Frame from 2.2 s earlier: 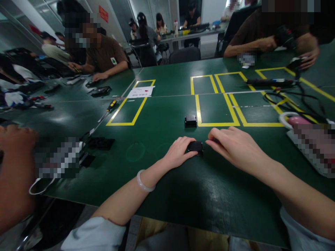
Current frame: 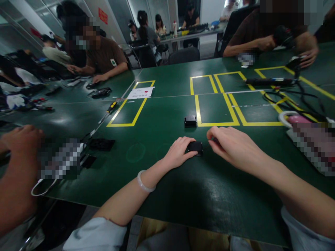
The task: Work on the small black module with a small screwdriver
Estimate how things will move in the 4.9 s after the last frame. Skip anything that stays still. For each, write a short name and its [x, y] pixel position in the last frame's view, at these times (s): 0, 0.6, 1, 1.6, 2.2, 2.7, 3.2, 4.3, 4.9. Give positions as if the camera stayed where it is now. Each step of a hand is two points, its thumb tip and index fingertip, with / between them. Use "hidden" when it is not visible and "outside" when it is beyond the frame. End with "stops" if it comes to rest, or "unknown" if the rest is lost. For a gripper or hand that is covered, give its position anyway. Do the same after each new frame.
small thin screwdriver: [213, 139] [212, 140] [212, 140] [216, 136] [213, 134] [211, 136] [210, 133] [205, 140] [206, 139]
right hand: [210, 142]/[211, 142] [208, 141]/[212, 143] [210, 145]/[211, 143] [212, 139]/[215, 140] [210, 134]/[213, 134] [209, 132]/[211, 132] [208, 127]/[210, 128] [198, 135]/[201, 134] [199, 129]/[208, 131]

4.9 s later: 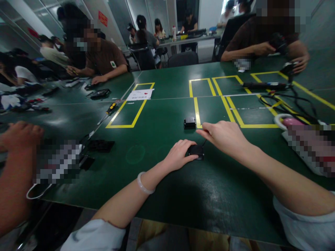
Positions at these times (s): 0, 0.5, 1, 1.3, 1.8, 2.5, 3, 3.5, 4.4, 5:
right hand: [199, 131]/[207, 133] [202, 134]/[200, 133] [203, 132]/[203, 132] [203, 136]/[205, 136] [203, 135]/[207, 136] [203, 135]/[207, 136] [205, 135]/[208, 136] [205, 137]/[207, 137] [207, 137]/[207, 136] [205, 136]/[206, 134]

